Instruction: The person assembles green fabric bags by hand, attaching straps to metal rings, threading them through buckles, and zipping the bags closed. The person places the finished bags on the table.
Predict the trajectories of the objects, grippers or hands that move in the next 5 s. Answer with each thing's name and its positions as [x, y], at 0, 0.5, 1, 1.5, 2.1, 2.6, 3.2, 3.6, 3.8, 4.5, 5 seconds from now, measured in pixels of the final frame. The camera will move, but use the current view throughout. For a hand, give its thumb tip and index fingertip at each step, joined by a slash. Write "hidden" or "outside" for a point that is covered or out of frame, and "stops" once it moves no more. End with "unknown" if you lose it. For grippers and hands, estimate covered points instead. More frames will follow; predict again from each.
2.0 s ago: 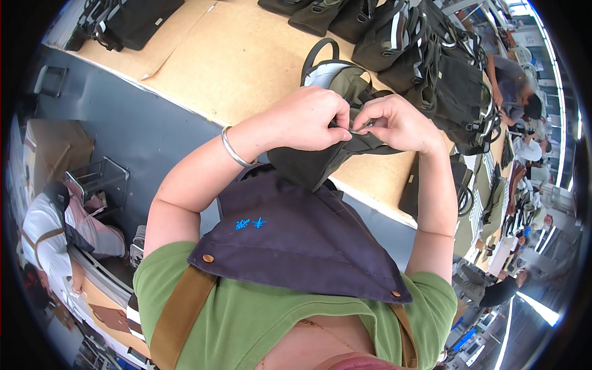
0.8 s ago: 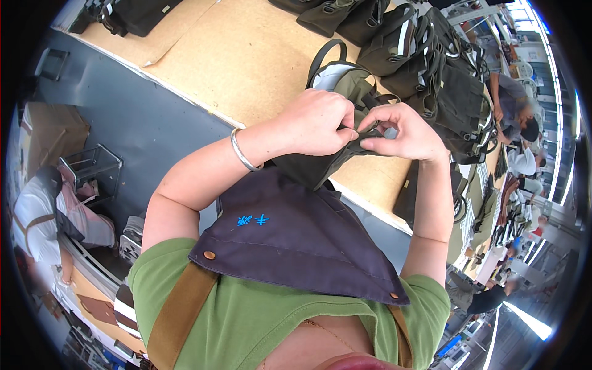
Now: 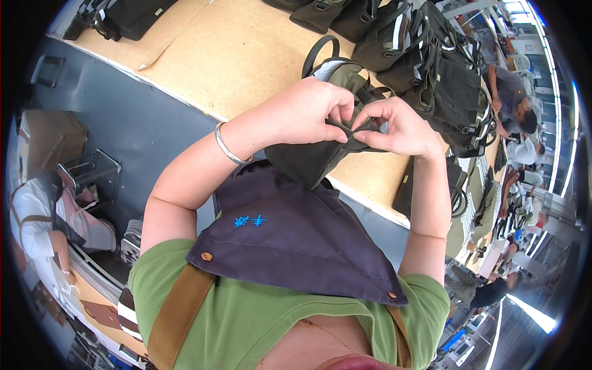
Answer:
dark green fabric bag with olive lining: [326, 125] [329, 117] [333, 116] [334, 115] [333, 114] [330, 116] [328, 118] [327, 117] [327, 118] [327, 120] [322, 94]
left hand: [344, 138]/[341, 124] [348, 123]/[341, 112] [351, 123]/[343, 118] [351, 116]/[342, 114] [352, 115]/[343, 112] [352, 124]/[350, 112] [356, 128]/[350, 121] [357, 123]/[348, 117] [358, 123]/[351, 119] [339, 143]/[341, 129] [298, 151]/[301, 143]
right hand: [359, 139]/[355, 132] [367, 116]/[358, 109] [365, 112]/[362, 109] [367, 114]/[364, 111] [368, 114]/[364, 110] [369, 115]/[370, 109] [368, 113]/[369, 109] [364, 113]/[365, 108] [364, 115]/[366, 109] [358, 130]/[360, 123] [373, 141]/[373, 138]

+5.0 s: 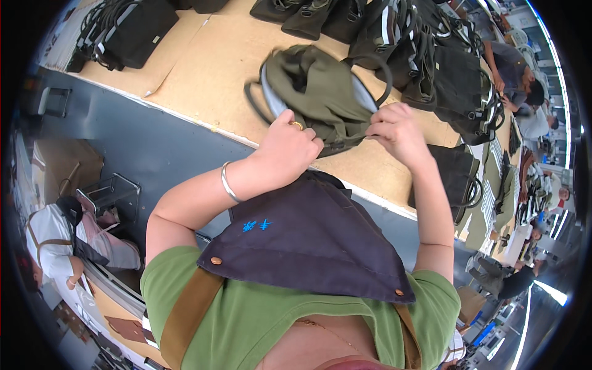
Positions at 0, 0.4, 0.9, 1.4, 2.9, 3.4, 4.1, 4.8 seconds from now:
dark green fabric bag with olive lining: [317, 100] [331, 100] [333, 101] stops
left hand: [302, 158]/[304, 149] [325, 116]/[329, 115] [310, 116]/[336, 109] [328, 112]/[328, 108] [328, 129]/[333, 121] [326, 147]/[333, 143] [328, 149]/[334, 142] [320, 128]/[324, 127]
right hand: [374, 139]/[374, 136] [376, 140]/[376, 134] [343, 131]/[347, 119] [338, 140]/[344, 131] [340, 133]/[339, 127] [343, 133]/[338, 126] [342, 129]/[339, 126] [339, 140]/[340, 137]

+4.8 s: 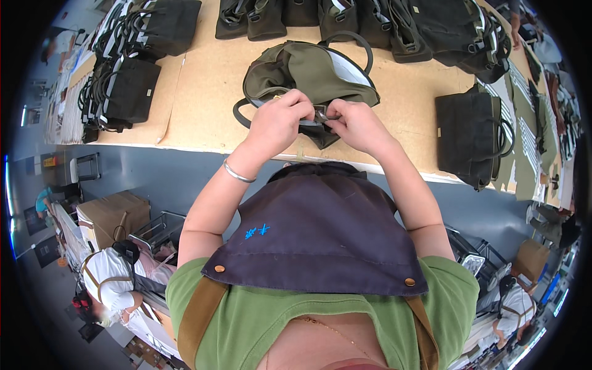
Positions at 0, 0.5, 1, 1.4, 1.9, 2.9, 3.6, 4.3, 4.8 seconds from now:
dark green fabric bag with olive lining: [313, 91] [322, 111] [324, 117] [324, 117] [325, 118] [320, 114] [319, 114] [323, 114] [326, 114]
left hand: [304, 121]/[307, 118] [309, 116]/[307, 104] [311, 117]/[305, 101] [313, 115]/[308, 99] [311, 112]/[305, 99] [317, 97]/[312, 89] [322, 92]/[310, 89] [310, 95]/[315, 92] [313, 98]/[317, 94]
right hand: [331, 125]/[331, 121] [334, 111]/[333, 108] [341, 112]/[334, 107] [342, 112]/[334, 108] [342, 114]/[333, 109] [337, 102]/[334, 103] [338, 101]/[335, 101] [327, 119]/[332, 112] [324, 114]/[332, 114]

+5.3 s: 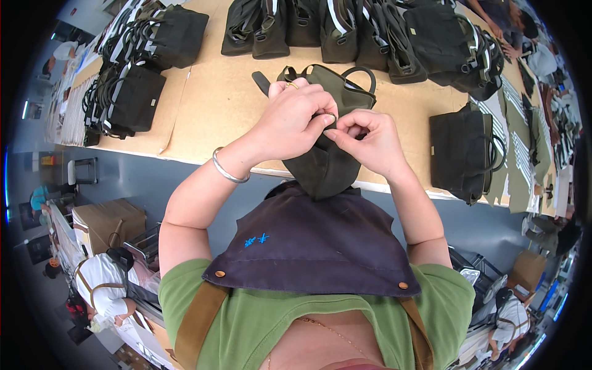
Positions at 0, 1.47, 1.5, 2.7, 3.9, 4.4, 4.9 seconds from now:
dark green fabric bag with olive lining: [326, 133] [315, 136] [317, 136] [321, 138] [328, 121] [356, 121] [440, 142]
left hand: [329, 121]/[329, 118] [305, 132]/[302, 130] [306, 132]/[303, 130] [319, 125]/[315, 125] [279, 131]/[274, 117] [329, 157]/[329, 130] [317, 169]/[319, 165]
right hand: [330, 134]/[338, 135] [344, 135]/[337, 130] [344, 136]/[338, 130] [340, 129]/[343, 127] [375, 146]/[384, 132] [382, 119]/[392, 97] [457, 145]/[474, 129]

